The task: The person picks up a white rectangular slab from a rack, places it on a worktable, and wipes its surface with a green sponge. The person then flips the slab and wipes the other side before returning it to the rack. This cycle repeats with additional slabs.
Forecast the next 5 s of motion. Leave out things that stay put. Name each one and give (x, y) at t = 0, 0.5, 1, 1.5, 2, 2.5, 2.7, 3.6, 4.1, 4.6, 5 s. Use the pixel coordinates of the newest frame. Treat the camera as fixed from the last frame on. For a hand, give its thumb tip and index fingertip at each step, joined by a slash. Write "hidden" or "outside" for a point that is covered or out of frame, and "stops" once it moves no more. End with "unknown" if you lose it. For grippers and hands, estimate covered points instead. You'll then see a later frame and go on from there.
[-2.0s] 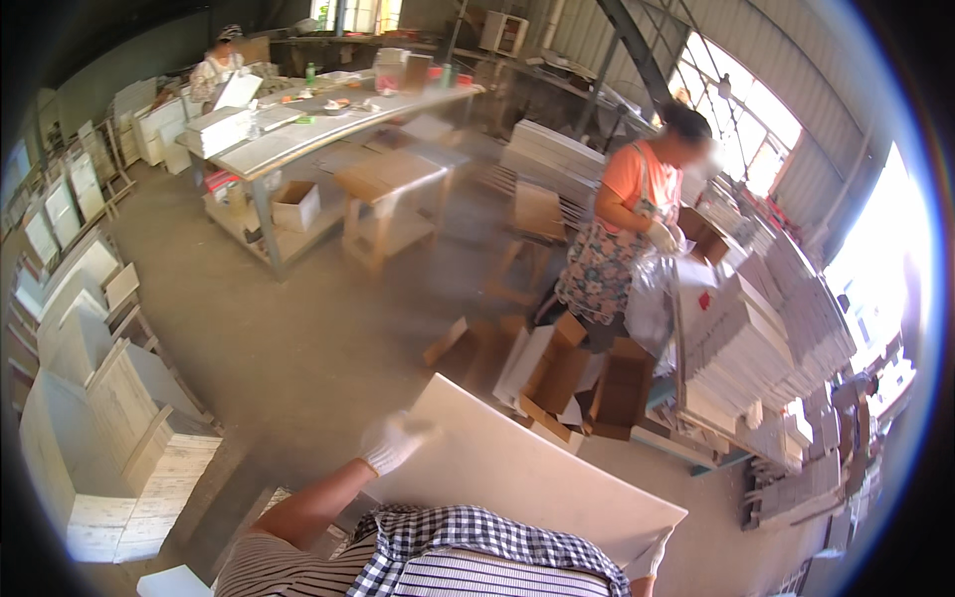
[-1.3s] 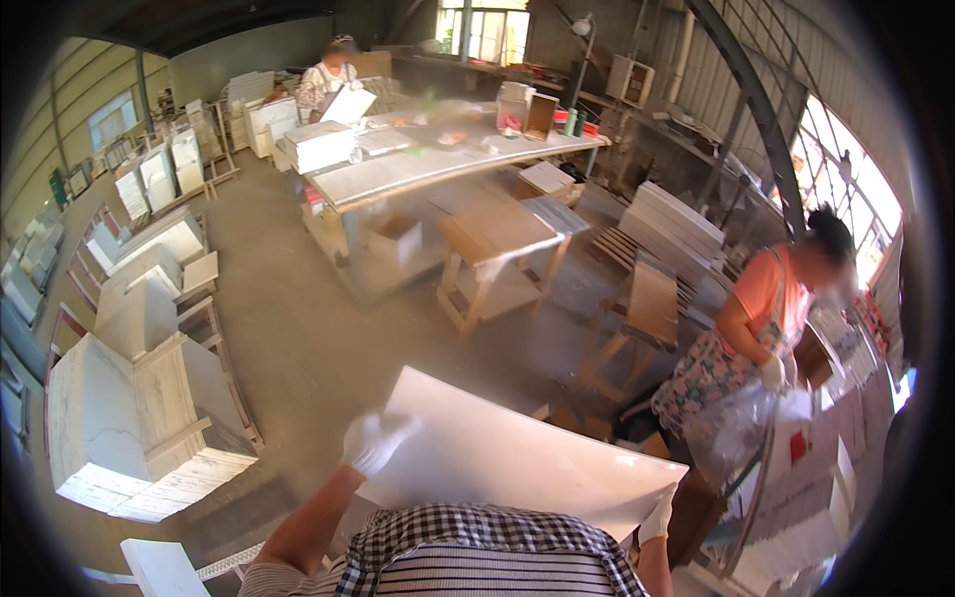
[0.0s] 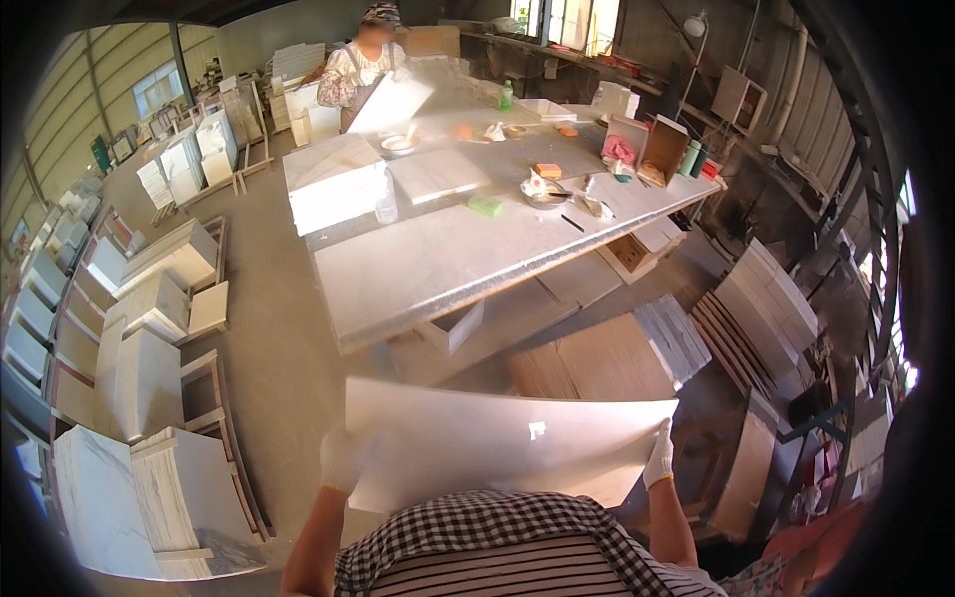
large white rectangular marble slab: (504, 448) (461, 368) (436, 318) (437, 307) (451, 294) (456, 287) (456, 281) (446, 300) stops
white glove-like wiping rag: (594, 206) (594, 206) (594, 206) (594, 206) (594, 206) (594, 206) (594, 206) (597, 196) (421, 266) (480, 200) (414, 261)
left hand: (370, 428)/(362, 431) (331, 374)/(331, 381) (313, 337)/(319, 355) (326, 331)/(323, 354) (354, 333)/(331, 348) (350, 350)/(323, 362) (346, 351)/(319, 367) (349, 352)/(321, 369) stops
right hand: (668, 419)/(648, 422) (599, 302)/(588, 319) (545, 244)/(540, 256) (531, 242)/(532, 238) (519, 229)/(511, 222) (498, 217)/(499, 215) (502, 220)/(503, 213) (594, 200)/(594, 194) (431, 270)/(414, 261) (479, 203)/(482, 198) (411, 259)/(406, 243)

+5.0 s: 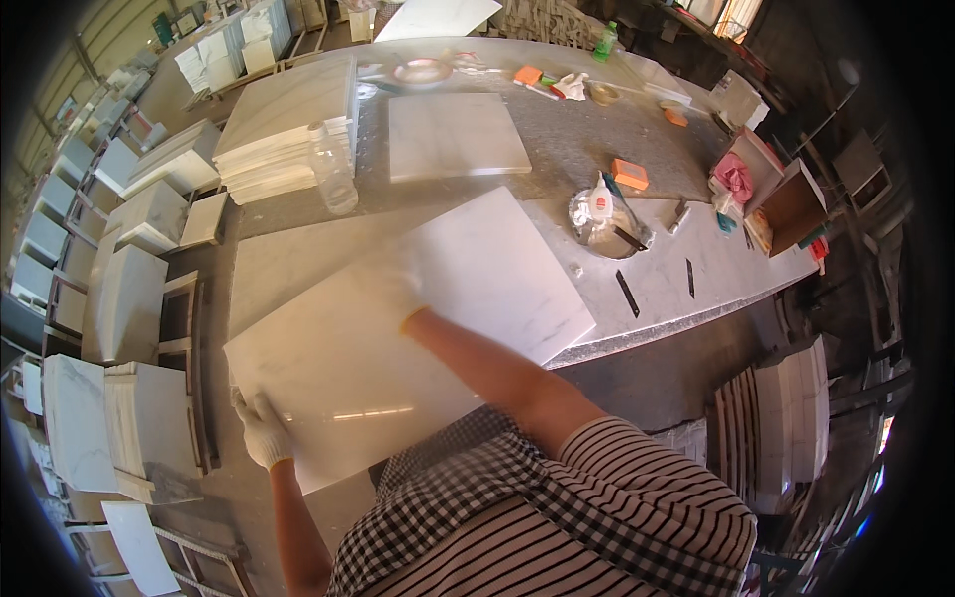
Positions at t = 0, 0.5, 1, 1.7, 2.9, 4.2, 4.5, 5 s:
large white rectangular marble slab: (406, 336) (406, 338) (408, 343) (408, 333) (383, 333) (395, 336) stops
white glove-like wiping rag: (373, 272) (515, 192) (314, 289) (259, 325) (285, 449) (425, 309) (436, 304) (445, 290)
left hand: (257, 394)/(237, 396) (261, 395)/(237, 392) (269, 397)/(240, 395) (271, 392)/(239, 395) (272, 481)/(303, 439) (288, 454)/(248, 449) (267, 445)/(234, 446) (430, 429)/(394, 384)
right hand: (374, 264)/(372, 239) (509, 198)/(520, 186) (320, 296)/(304, 269) (275, 335)/(248, 310) (311, 454)/(277, 448) (428, 316)/(413, 295) (444, 305)/(438, 287) (450, 303)/(444, 269)

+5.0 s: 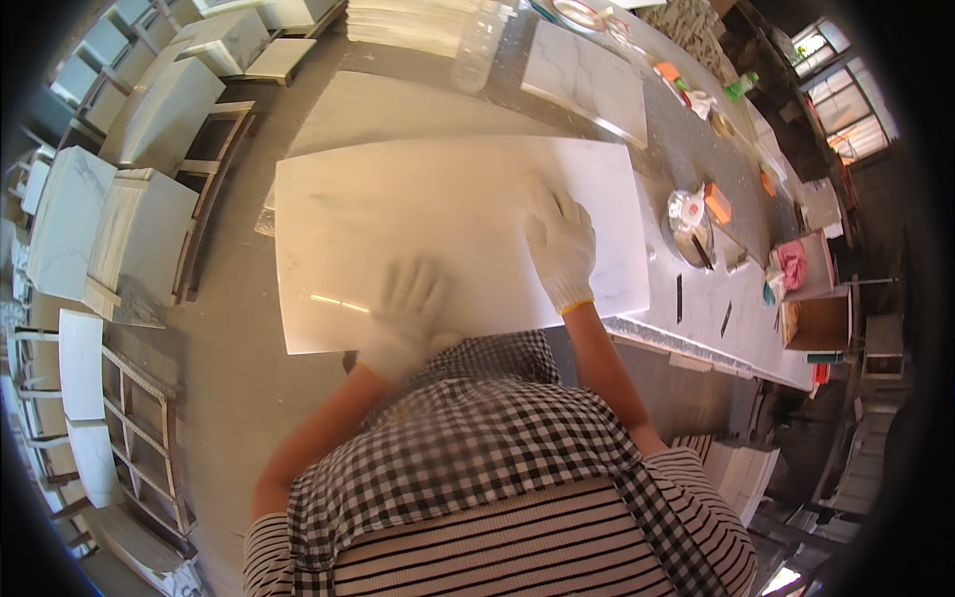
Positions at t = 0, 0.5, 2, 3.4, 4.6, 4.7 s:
white glove-like wiping rag: (540, 206) (479, 278) (575, 141) (588, 146) (544, 107) (544, 107)
left hand: (457, 335)/(442, 273) (295, 296)/(260, 258) (275, 268)/(273, 278) (281, 272)/(284, 292) (278, 270)/(273, 282) (276, 269)/(272, 280)
right hand: (535, 220)/(545, 186) (468, 296)/(463, 264) (566, 141)/(564, 127) (580, 144)/(571, 131) (479, 302)/(482, 261) (453, 325)/(451, 281)

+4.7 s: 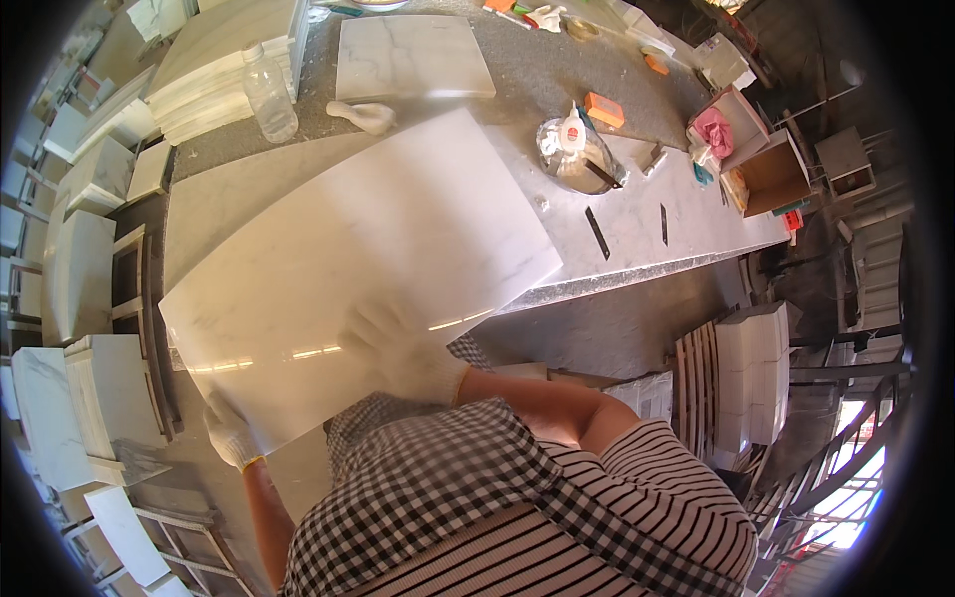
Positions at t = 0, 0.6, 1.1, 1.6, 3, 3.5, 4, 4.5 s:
large white rectangular marble slab: (361, 273) (352, 278) (350, 280) (352, 285) (322, 283) (335, 278) (355, 270) (355, 272)
left hand: (210, 392)/(216, 398) (215, 391)/(223, 398) (215, 391)/(227, 403) (219, 389)/(228, 400) (250, 420)/(263, 398) (230, 434)/(260, 409) (198, 387)/(224, 387) (201, 385)/(223, 389)
right hand: (372, 374)/(348, 335) (502, 230)/(522, 192) (459, 164)/(472, 127) (371, 174)/(376, 148) (265, 449)/(221, 411) (291, 440)/(251, 400) (429, 348)/(431, 278) (526, 277)/(551, 241)

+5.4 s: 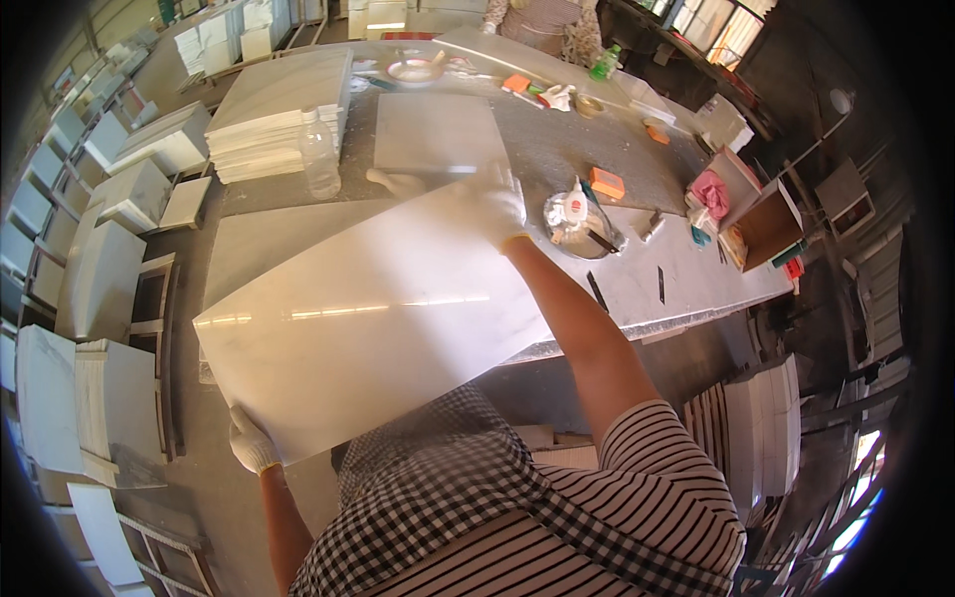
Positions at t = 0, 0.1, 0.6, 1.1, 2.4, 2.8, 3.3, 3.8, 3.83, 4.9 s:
large white rectangular marble slab: (373, 321) (372, 315) (384, 316) (392, 318) (390, 320) (378, 322) (385, 311) stops
right hand: (457, 189)/(478, 166) (446, 185)/(468, 156) (480, 205)/(498, 186) (506, 218)/(520, 206) (479, 234)/(491, 215) (489, 215)/(494, 218) (517, 216)/(515, 201) (499, 224)/(497, 206) (497, 223)/(495, 206) (544, 190)/(545, 171)

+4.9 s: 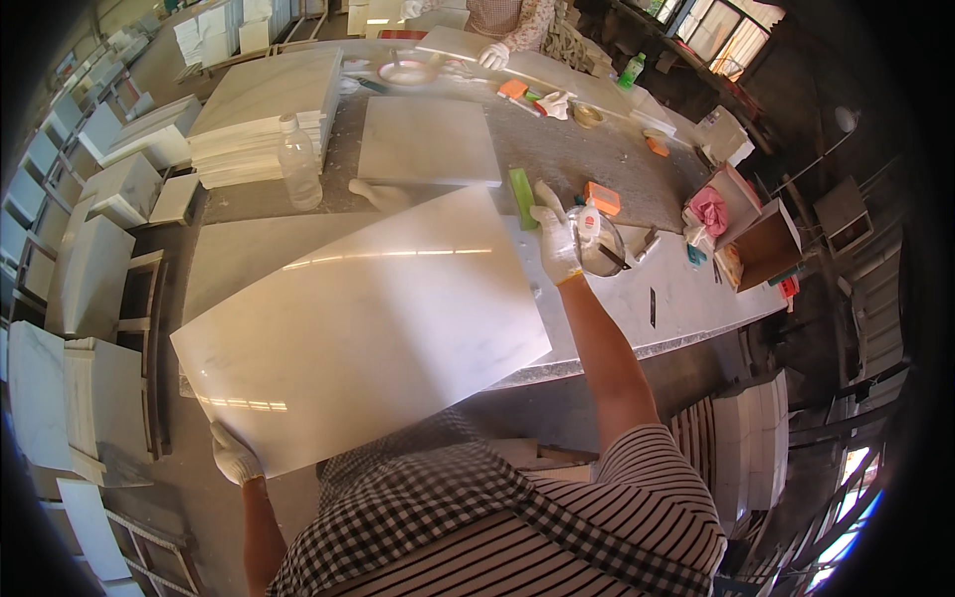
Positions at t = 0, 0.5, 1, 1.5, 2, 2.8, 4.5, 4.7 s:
green sponge: (522, 197) (501, 187) (522, 247) (530, 271) (498, 186) (524, 247) (500, 185) (539, 295)
right hand: (535, 206)/(537, 185) (506, 204)/(510, 176) (529, 259)/(532, 226) (532, 291)/(541, 255) (497, 203)/(501, 171) (527, 272)/(533, 241) (495, 199)/(506, 165) (536, 313)/(544, 276)

